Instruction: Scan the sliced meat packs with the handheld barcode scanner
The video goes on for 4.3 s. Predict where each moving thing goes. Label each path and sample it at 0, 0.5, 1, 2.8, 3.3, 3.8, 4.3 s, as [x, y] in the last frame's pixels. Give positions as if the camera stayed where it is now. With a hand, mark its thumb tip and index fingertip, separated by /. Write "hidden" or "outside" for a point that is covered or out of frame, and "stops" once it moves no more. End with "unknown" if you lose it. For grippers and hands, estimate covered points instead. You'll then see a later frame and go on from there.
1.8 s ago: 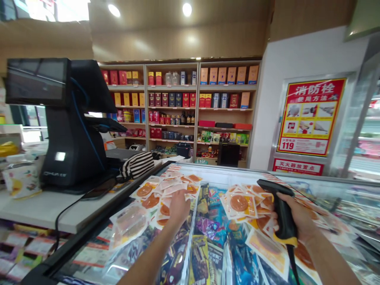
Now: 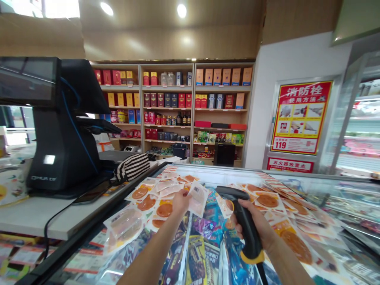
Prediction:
black and yellow barcode scanner: [245, 220] [296, 213] [288, 214] [238, 223] [232, 218] [292, 210] [301, 215]
sliced meat pack: [197, 199] [220, 183] [247, 204] stops
sliced meat pack: [165, 210] [165, 210] [165, 210] [181, 202] [187, 193] [215, 181] [237, 194]
left hand: [190, 193]/[189, 193] [215, 189]/[217, 190] [215, 201]/[219, 195] [176, 204]/[172, 197] [183, 192]/[180, 194] [210, 185]/[210, 183] [229, 200]/[237, 198]
right hand: [239, 202]/[234, 211] [287, 196]/[282, 203] [279, 198]/[277, 207] [231, 204]/[227, 216] [226, 198]/[222, 209] [283, 193]/[280, 204] [292, 197]/[288, 206]

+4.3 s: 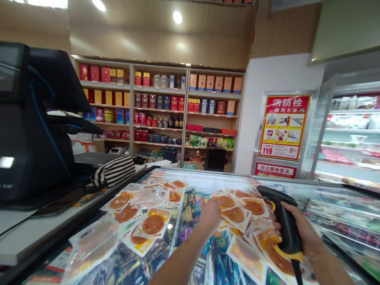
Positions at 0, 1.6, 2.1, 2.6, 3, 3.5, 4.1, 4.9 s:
black and yellow barcode scanner: [286, 224] [221, 241] [249, 226] [294, 228] [294, 229] [277, 230] [167, 218] [148, 202]
sliced meat pack: [153, 224] hidden [173, 200] [229, 206] [244, 238] [238, 211] [209, 227] [209, 227]
right hand: [278, 205]/[274, 214] [215, 219]/[204, 231] [241, 207]/[239, 222] [286, 210]/[282, 220] [285, 212]/[280, 223] [267, 212]/[263, 224] [166, 201]/[167, 202] [203, 205]/[201, 208]

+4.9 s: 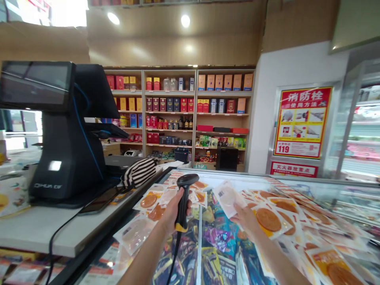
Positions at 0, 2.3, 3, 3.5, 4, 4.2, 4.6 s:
black and yellow barcode scanner: [183, 201] [162, 223] [154, 227] [182, 194] [193, 215] [188, 211] [181, 207]
sliced meat pack: [229, 199] [274, 185] hidden hidden hidden hidden hidden
sliced meat pack: hidden hidden [190, 200] [212, 198] [236, 196] [236, 196] [260, 189]
left hand: [182, 188]/[191, 193] [165, 208]/[174, 216] [157, 210]/[164, 221] [182, 183]/[191, 190] [195, 205]/[201, 213] [192, 200]/[199, 207] [185, 193]/[188, 204]
right hand: [233, 205]/[229, 207] [279, 192]/[274, 186] [197, 199]/[198, 209] unknown

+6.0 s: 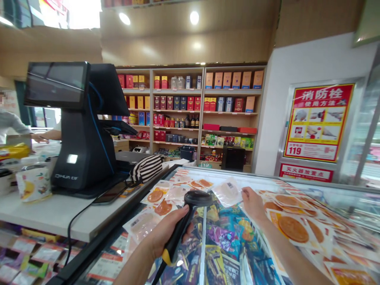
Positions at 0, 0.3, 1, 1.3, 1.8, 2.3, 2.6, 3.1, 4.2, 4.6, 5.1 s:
black and yellow barcode scanner: [183, 222] [190, 218] [175, 210] [166, 213] [167, 214] [187, 228] [192, 226] [181, 212] [167, 227] [187, 231] [182, 224]
sliced meat pack: hidden hidden hidden hidden [202, 192] [232, 191] [241, 189] [296, 195] hidden hidden hidden
sliced meat pack: hidden hidden hidden hidden hidden hidden hidden hidden [214, 195] [225, 194] [258, 183]
left hand: [187, 205]/[193, 218] [195, 201]/[203, 212] [179, 196]/[184, 203] [170, 198]/[177, 207] [169, 199]/[177, 208] [194, 209]/[199, 223] [199, 208]/[206, 220] [186, 196]/[191, 206] [172, 207]/[179, 219] [193, 212]/[202, 223] [189, 205]/[195, 218]
right hand: [243, 192]/[240, 192] [241, 197]/[238, 197] [302, 205]/[297, 204] [230, 197]/[226, 193] [211, 193]/[210, 194] [246, 193]/[241, 191] [255, 192]/[251, 191] [308, 196]/[303, 189] [230, 193]/[226, 193] [241, 197]/[236, 195] [277, 188]/[273, 184]

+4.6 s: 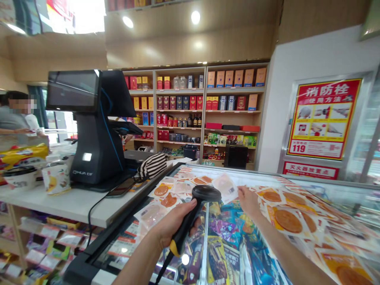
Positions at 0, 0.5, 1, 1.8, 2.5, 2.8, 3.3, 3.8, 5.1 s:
black and yellow barcode scanner: [190, 215] [186, 210] [175, 205] [168, 211] [188, 212] [182, 208] [178, 207] [171, 205] [181, 214]
sliced meat pack: [226, 188] [256, 178] [264, 194] hidden hidden hidden hidden hidden hidden
sliced meat pack: hidden hidden hidden [203, 187] [240, 187] [280, 179] [271, 191] hidden hidden
sliced meat pack: hidden hidden hidden hidden hidden hidden [199, 180] [196, 179] [222, 193]
left hand: [195, 200]/[203, 210] [192, 195]/[198, 206] [177, 191]/[184, 200] [171, 196]/[178, 205] [192, 195]/[198, 206] [186, 194]/[190, 204] [182, 193]/[188, 203] [172, 192]/[179, 201] [186, 196]/[190, 211]
right hand: [240, 191]/[236, 189] [274, 182]/[271, 179] [267, 196]/[261, 191] [213, 186]/[211, 188] [252, 187]/[250, 187] [292, 185]/[291, 183] [266, 191]/[263, 185] [200, 179]/[203, 175] [233, 191]/[230, 194]

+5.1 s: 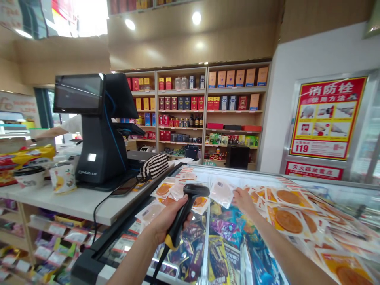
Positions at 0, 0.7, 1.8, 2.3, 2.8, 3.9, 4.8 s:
black and yellow barcode scanner: [183, 213] [191, 205] [171, 214] [187, 211] [181, 210] [179, 213] [163, 213]
sliced meat pack: [222, 193] [266, 181] hidden hidden hidden hidden hidden
sliced meat pack: hidden hidden [213, 188] [232, 190] [247, 192] [250, 193] hidden
sliced meat pack: [199, 203] [199, 203] [199, 203] [199, 203] [199, 203] [222, 190] [244, 192]
left hand: [187, 196]/[191, 210] [196, 190]/[199, 202] [176, 199]/[179, 211] [192, 195]/[196, 208] [185, 196]/[189, 209] [183, 197]/[189, 209] [169, 198]/[174, 208]
right hand: [234, 191]/[231, 194] [276, 184]/[270, 178] [222, 191]/[222, 193] [244, 193]/[244, 194] [258, 198]/[253, 199] [234, 194]/[233, 194] [257, 187]/[253, 183]

